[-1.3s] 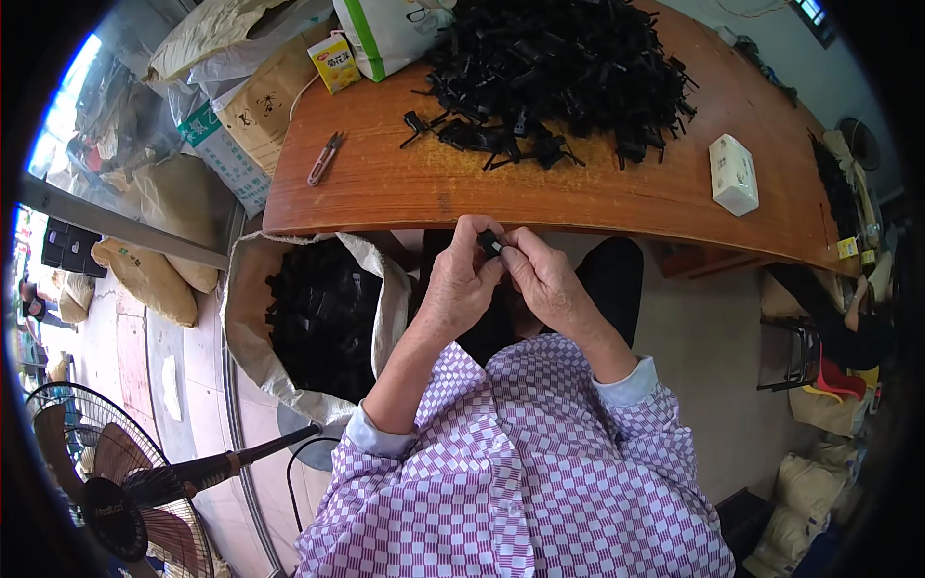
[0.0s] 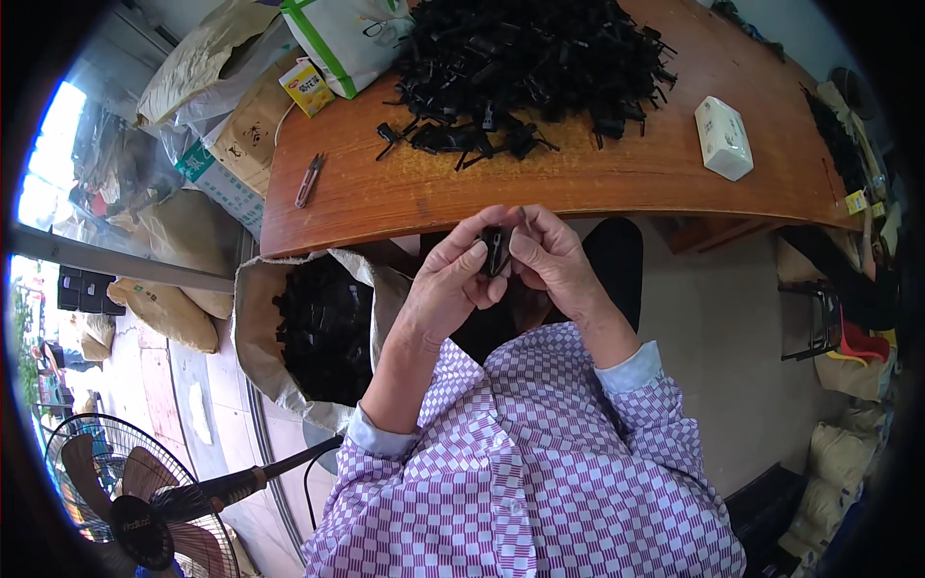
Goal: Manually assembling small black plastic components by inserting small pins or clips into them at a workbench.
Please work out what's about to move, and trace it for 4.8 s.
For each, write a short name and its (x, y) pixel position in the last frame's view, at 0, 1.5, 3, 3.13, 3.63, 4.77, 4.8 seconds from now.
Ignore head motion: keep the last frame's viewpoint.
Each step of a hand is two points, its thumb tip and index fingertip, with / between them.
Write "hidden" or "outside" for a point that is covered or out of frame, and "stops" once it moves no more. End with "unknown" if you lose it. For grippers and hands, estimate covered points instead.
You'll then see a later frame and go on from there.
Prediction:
small metal blade tool: (523, 221) (442, 242) hidden hidden (408, 119) (486, 223) (486, 223)
black plastic clip part: (494, 250) (436, 250) (393, 244) (396, 250) hidden hidden hidden
black plastic clip part: (387, 133) (387, 133) (387, 133) (387, 129) (383, 149) (476, 217) (476, 217)
left hand: (477, 242)/(493, 209) (435, 257)/(430, 223) (375, 225)/(386, 228) (386, 224)/(393, 227) (383, 190)/(374, 162) (482, 237)/(476, 203) (481, 237)/(476, 202)
right hand: (520, 230)/(509, 227) (443, 246)/(433, 238) (396, 165)/(393, 154) (396, 154)/(393, 149) (399, 133)/(398, 135) (494, 223)/(476, 216) (491, 224)/(475, 216)

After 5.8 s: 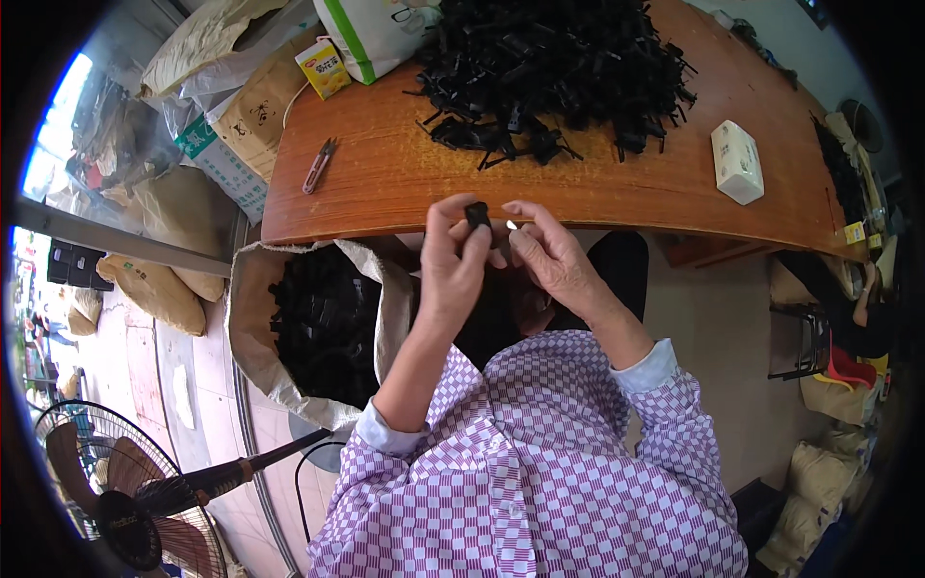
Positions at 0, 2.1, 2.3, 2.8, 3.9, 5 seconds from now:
small metal blade tool: (513, 227) (453, 263) (514, 223) (594, 146) (493, 234) (517, 251)
black plastic clip part: hidden hidden hidden hidden (474, 251) (509, 252)
left hand: (485, 230)/(473, 201) (336, 284)/(325, 266) (338, 332)/(334, 314) (350, 309)/(336, 286) (479, 257)/(456, 212) (507, 260)/(508, 239)
right hand: (515, 231)/(503, 219) (452, 270)/(445, 270) (509, 230)/(506, 226) (584, 155)/(594, 159) (488, 240)/(494, 263) (519, 258)/(516, 256)

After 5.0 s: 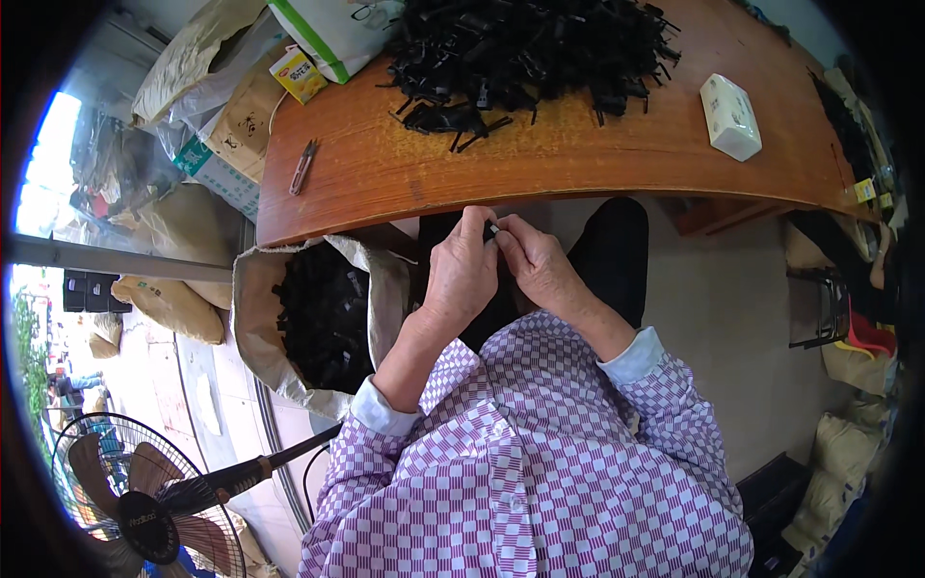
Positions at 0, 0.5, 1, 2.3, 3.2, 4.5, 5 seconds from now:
small metal blade tool: (496, 228) (502, 220) (475, 237) (467, 239) (501, 123) (515, 224) (476, 229)
black plastic clip part: (487, 231) (449, 233) (456, 272) (463, 238) (442, 275) hidden hidden
black plastic clip part: hidden hidden (464, 122) (464, 122) (479, 124) (482, 216) (467, 224)
left hand: (487, 239)/(485, 217) (442, 235)/(446, 201) (446, 267)/(461, 221) (466, 255)/(462, 219) (424, 253)/(436, 251) (494, 232)/(482, 199) (483, 240)/(473, 207)
right hand: (497, 236)/(496, 234) (493, 232)/(483, 230) (463, 254)/(453, 249) (474, 239)/(455, 230) (510, 123)/(513, 121) (520, 227)/(508, 211) (480, 229)/(470, 208)

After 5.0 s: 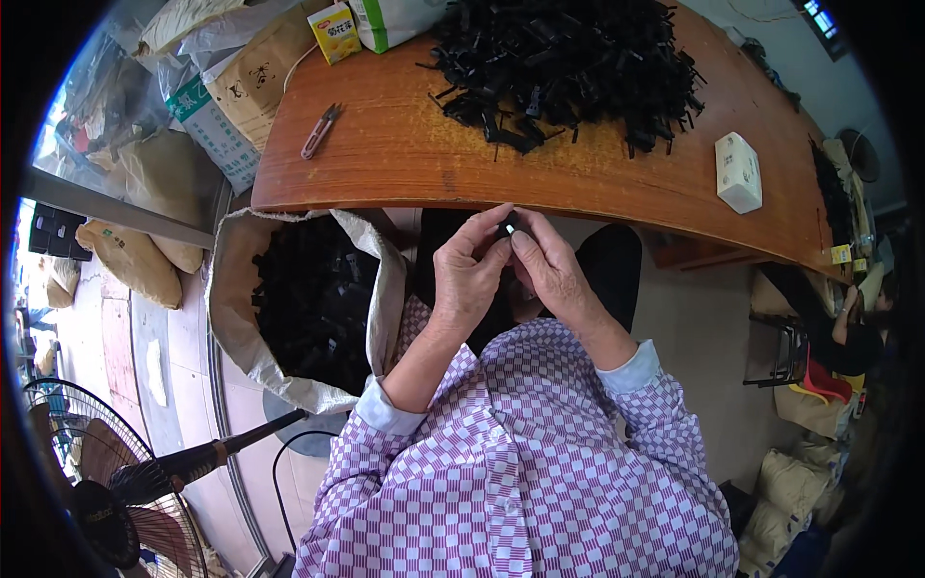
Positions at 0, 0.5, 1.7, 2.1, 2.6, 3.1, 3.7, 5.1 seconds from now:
small metal blade tool: (510, 231) (493, 226) (531, 230) (485, 245) (531, 182) (564, 138) (568, 205) (525, 205)
black plastic clip part: (507, 225) (484, 232) (511, 245) (468, 246) (294, 261) hidden hidden hidden
black plastic clip part: hidden hidden hidden hidden hidden hidden (527, 190) (482, 206)
left hand: (510, 243)/(507, 209) (488, 239)/(489, 211) (514, 263)/(513, 229) (478, 257)/(470, 233) (309, 264)/(293, 248) (393, 237)/(382, 212) (544, 204)/(524, 170) (494, 216)/(489, 189)
right hand: (517, 233)/(505, 210) (498, 233)/(486, 217) (525, 241)/(517, 255) (487, 247)/(479, 254) (481, 196)/(481, 187) (569, 143)/(567, 133) (555, 211)/(551, 212) (526, 211)/(519, 208)

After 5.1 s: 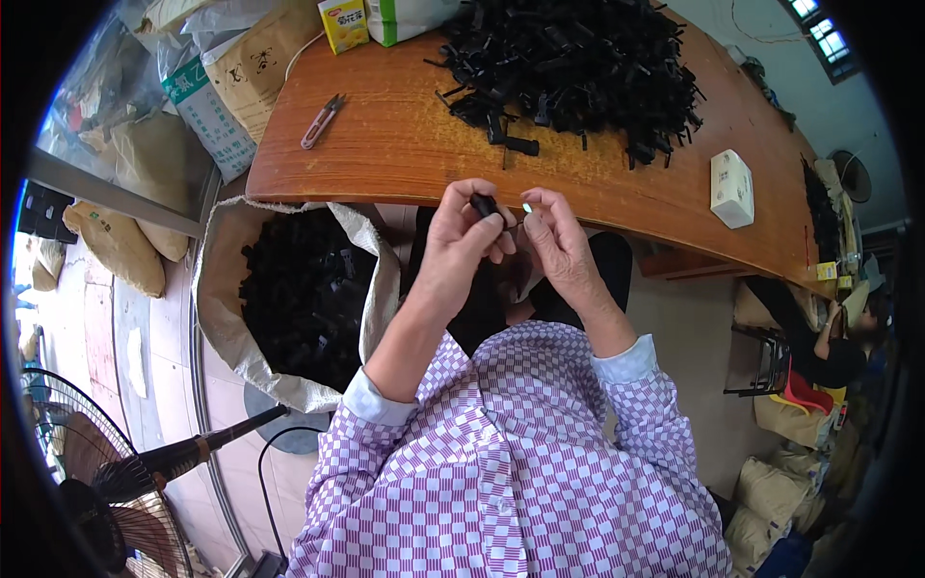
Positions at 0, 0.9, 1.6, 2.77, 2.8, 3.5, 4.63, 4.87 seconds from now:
small metal blade tool: (528, 210) (564, 225) (489, 225) hidden hidden (533, 258) (526, 231) (532, 239)
black plastic clip part: (486, 208) (541, 249) (483, 224) hidden hidden hidden hidden hidden
black plastic clip part: (522, 146) (522, 146) (522, 146) (521, 238) (523, 242) (522, 247) (475, 238) (508, 259)
left hand: (497, 219)/(494, 191) (539, 264)/(552, 225) (481, 240)/(488, 200) (495, 215)/(521, 219) (498, 218)/(524, 223) (526, 267)/(527, 238) (473, 240)/(476, 210) (506, 258)/(514, 224)
right hand: (529, 216)/(520, 212) (547, 242)/(538, 238) (494, 229)/(475, 216) (546, 239)/(540, 219) (549, 244)/(541, 223) (543, 261)/(526, 239) (514, 244)/(506, 235) (531, 252)/(521, 249)

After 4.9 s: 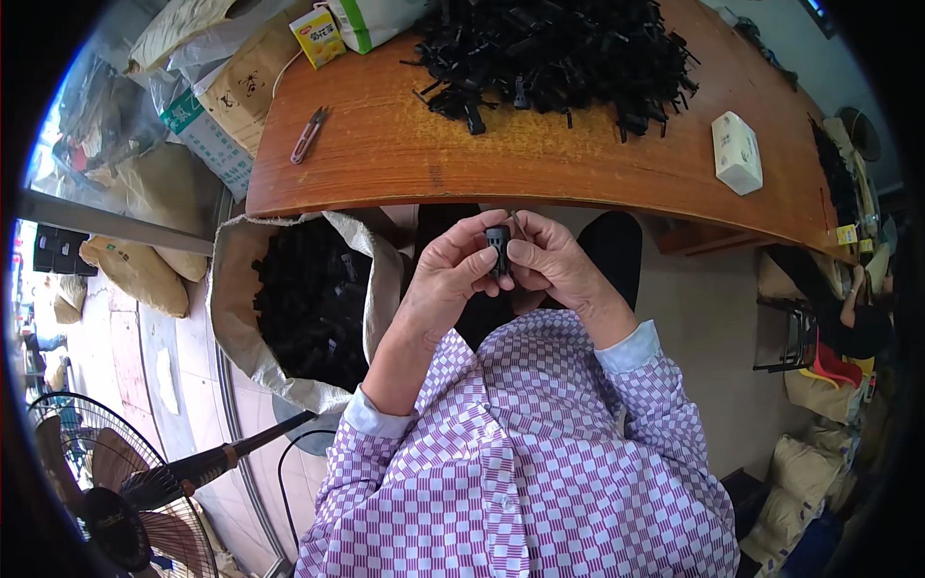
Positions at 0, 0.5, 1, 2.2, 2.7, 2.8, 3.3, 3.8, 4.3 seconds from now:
small metal blade tool: (517, 225) (526, 240) (505, 241) (535, 135) (536, 177) (536, 186) (535, 238) (495, 232) (487, 226)
black plastic clip part: (497, 249) (509, 243) (493, 237) (466, 273) (494, 273) (497, 282) hidden hidden hidden
black plastic clip part: (474, 120) (474, 120) (474, 120) (523, 133) (533, 237) (539, 252) (522, 231) (487, 234) (464, 220)
left hand: (491, 247)/(499, 212) (516, 259)/(514, 227) (497, 250)/(494, 226) (471, 238)/(479, 231) (510, 216)/(541, 217) (514, 229)/(546, 229) (522, 250)/(521, 219) (490, 240)/(495, 209) (471, 235)/(466, 206)
right hand: (517, 238)/(509, 237) (526, 251)/(522, 263) (508, 244)/(505, 251) (532, 143)/(531, 151) (556, 232)/(544, 216) (563, 246)/(549, 229) (543, 243)/(529, 224) (501, 235)/(486, 216) (492, 234)/(482, 220)

